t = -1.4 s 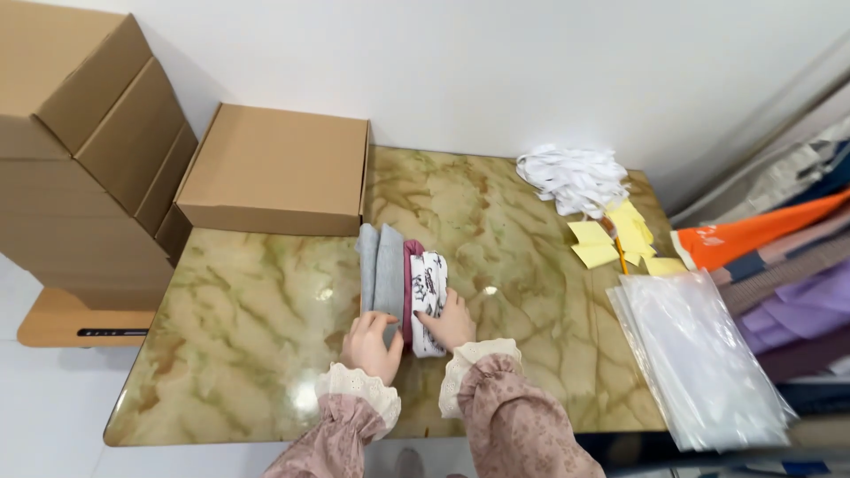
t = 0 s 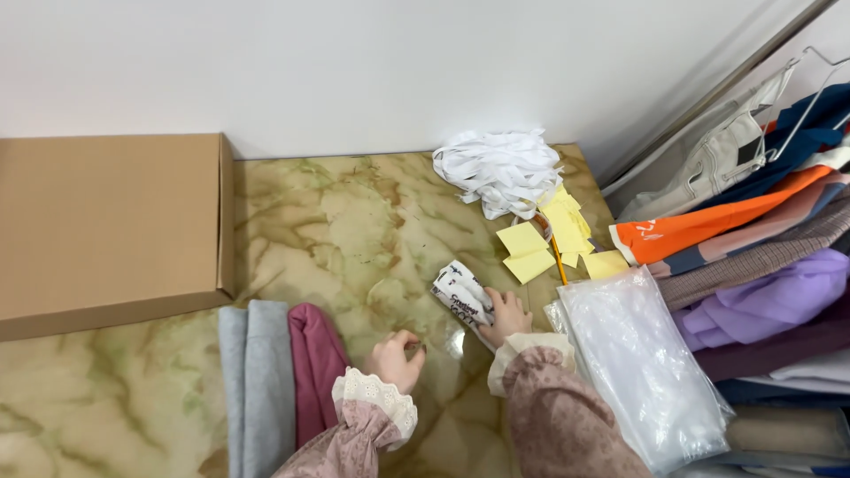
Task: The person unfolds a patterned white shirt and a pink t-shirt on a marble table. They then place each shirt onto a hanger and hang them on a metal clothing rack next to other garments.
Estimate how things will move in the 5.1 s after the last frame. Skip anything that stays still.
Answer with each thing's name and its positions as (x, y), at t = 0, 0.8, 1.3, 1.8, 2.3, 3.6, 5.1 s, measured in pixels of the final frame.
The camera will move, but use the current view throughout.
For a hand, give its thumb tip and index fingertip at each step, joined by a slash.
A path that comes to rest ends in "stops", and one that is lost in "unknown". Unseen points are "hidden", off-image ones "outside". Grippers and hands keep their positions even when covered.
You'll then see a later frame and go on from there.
white patterned shirt: (465, 297) (481, 301) (494, 318) (491, 325) (489, 322) (473, 296) (469, 309)
left hand: (422, 350)/(418, 347) (432, 350)/(416, 318) (426, 362)/(427, 355) (409, 355)/(409, 335) (404, 353)/(408, 340) (403, 333)/(414, 330) (415, 348)/(422, 339)
right hand: (480, 328)/(486, 290) (446, 352)/(449, 340) (485, 300)/(494, 290) (542, 318)/(542, 343) (528, 316)/(526, 329) (496, 305)/(494, 303) (485, 289)/(491, 286)

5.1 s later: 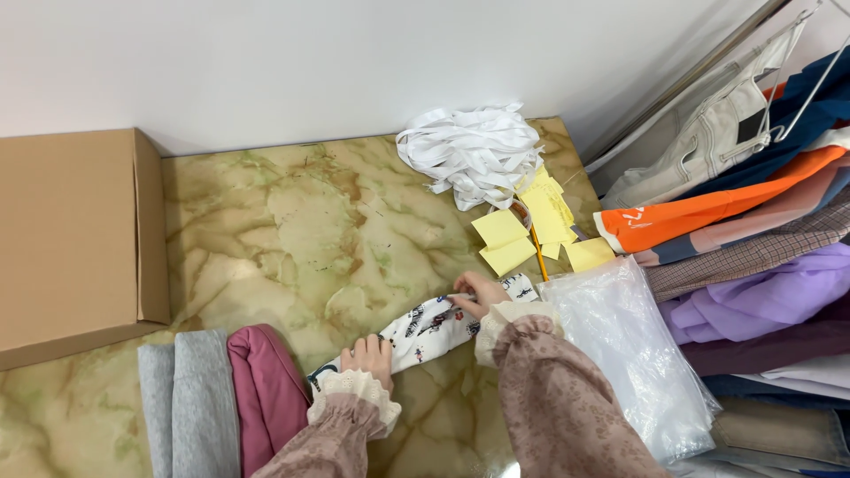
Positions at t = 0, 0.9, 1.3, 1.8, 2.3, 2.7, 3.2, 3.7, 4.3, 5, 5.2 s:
white patterned shirt: (425, 332) (433, 333) (418, 301) (395, 273) (397, 278) (405, 298) (405, 310) (412, 323) (419, 335) (422, 369) (425, 381)
left hand: (373, 367)/(380, 359) (353, 371)/(349, 353) (328, 298)/(326, 297) (350, 325)/(349, 299) (356, 323)/(354, 324) (362, 375)/(360, 357) (360, 383)/(374, 380) (352, 403)/(369, 399) (395, 445)/(389, 433) outside outside
right hand: (450, 298)/(457, 293) (508, 293)/(506, 285) (501, 251)/(501, 244) (464, 299)/(454, 274) (479, 301)/(481, 289) (480, 335)/(481, 308) (492, 361)/(490, 335) (493, 360)/(489, 333) (506, 396)/(501, 366) (526, 445)/(525, 427) (524, 439)/(517, 412)

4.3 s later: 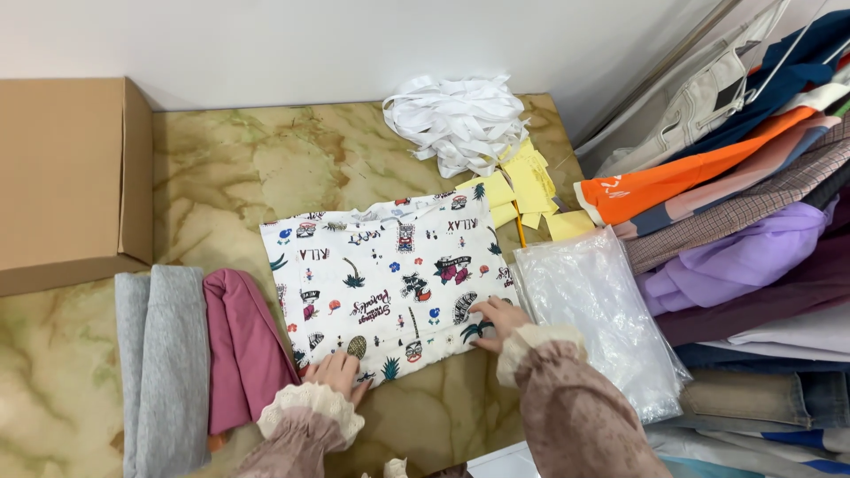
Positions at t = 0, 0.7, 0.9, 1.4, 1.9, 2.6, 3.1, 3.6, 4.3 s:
white patterned shirt: (392, 281) (391, 312) (392, 320) (386, 351) (388, 343) (395, 356) (404, 381) (413, 385) (437, 399)
left hand: (362, 384)/(357, 371) (373, 445)/(366, 419) (349, 460)/(362, 436) outside outside/(350, 473) outside outside outside outside
right hand: (472, 342)/(471, 315) (489, 389)/(489, 372) (488, 384)/(483, 360) (493, 455)/(490, 442) (479, 420)/(482, 410) (488, 451)/(490, 428) outside outside outside

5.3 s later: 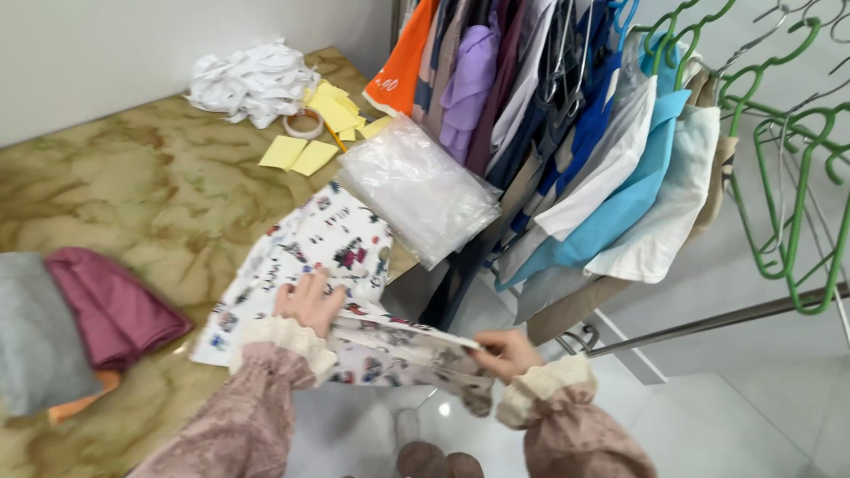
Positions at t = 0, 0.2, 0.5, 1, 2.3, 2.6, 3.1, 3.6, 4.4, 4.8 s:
white patterned shirt: (343, 299) (347, 330) (385, 379) outside (645, 381) (619, 346) (627, 328) (587, 336) (622, 341) (634, 369)
thin metal wire hanger: hidden hidden hidden (792, 142) (792, 142) (792, 142) (824, 127) outside outside outside
left hand: (342, 297)/(341, 295) (346, 342)/(348, 341) (364, 402)/(370, 411) (484, 452)/(477, 444) (647, 343)/(644, 351) (603, 324)/(599, 324) (615, 290)/(600, 297) (585, 317)/(577, 300) (636, 279)/(620, 286) (645, 297)/(631, 304)
right hand: (470, 353)/(476, 361) (482, 372)/(491, 382) (524, 401)/(553, 425) (619, 425)/(658, 468) outside (804, 151)/(826, 148) (830, 141)/(830, 153) outside outside outside

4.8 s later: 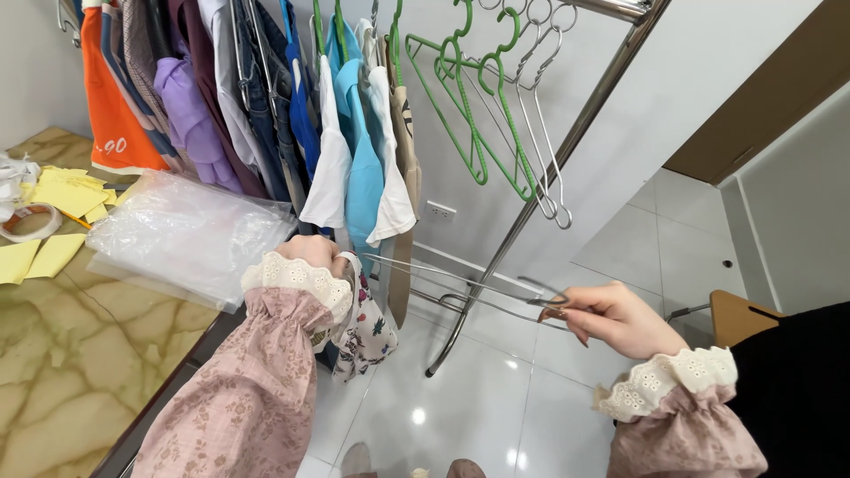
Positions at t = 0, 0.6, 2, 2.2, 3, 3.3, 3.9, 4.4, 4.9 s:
white patterned shirt: (363, 329) (356, 335) (356, 329) (353, 320) (353, 322) (360, 319) (351, 308) (354, 302) (359, 322)
thin metal wire hanger: (511, 303) (462, 301) (375, 265) (360, 258) (302, 283) (319, 280) (309, 271) (334, 269) (336, 280)
left hand: (342, 262)/(340, 273) (330, 269)/(325, 281) (375, 262)/(373, 265) (364, 247)/(347, 264) (301, 279)/(305, 283) (316, 277)/(319, 276) (302, 268)/(307, 271) (330, 268)/(332, 271) (329, 271)/(331, 275)
right hand: (562, 312)/(545, 319) (525, 310)/(506, 318) (438, 276)/(433, 268) (399, 326)/(405, 319) (443, 261)/(448, 273) (427, 260)/(429, 271) (419, 260)/(423, 273) (382, 265)/(393, 267) (410, 297)/(403, 278)

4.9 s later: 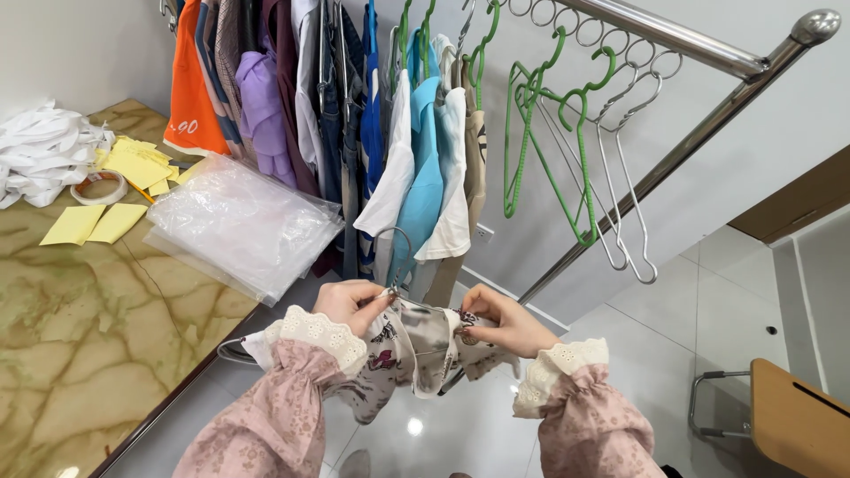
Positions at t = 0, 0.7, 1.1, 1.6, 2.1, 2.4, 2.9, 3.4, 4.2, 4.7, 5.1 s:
white patterned shirt: (412, 352) (463, 361) (468, 358) (461, 357) (483, 345) (558, 370) (572, 361) (545, 293) (491, 152) (481, 186) (488, 142)
thin metal wire hanger: (392, 303) (429, 313) (463, 317) (503, 311) (546, 316) (597, 329) (597, 307) (565, 208) (504, 76) (498, 86) hidden
left hand: (390, 295)/(391, 299) (391, 313)/(389, 313) (409, 317)/(408, 314) (347, 307)/(342, 309) (359, 284)/(357, 281) (415, 231)/(414, 219) (550, 199)/(543, 170) (537, 185)/(528, 178) (478, 194)/(477, 184) (477, 201)/(479, 177) (383, 238)/(374, 215)
right hand: (466, 333)/(460, 312) (547, 325)/(539, 330) (523, 330)/(520, 342) (558, 325)/(551, 340) (601, 339)/(602, 364) (663, 371)/(661, 399) (643, 359)/(654, 386) (593, 257)/(592, 286) (517, 104)/(511, 117) (498, 125)/(497, 130) (436, 201)/(444, 173)

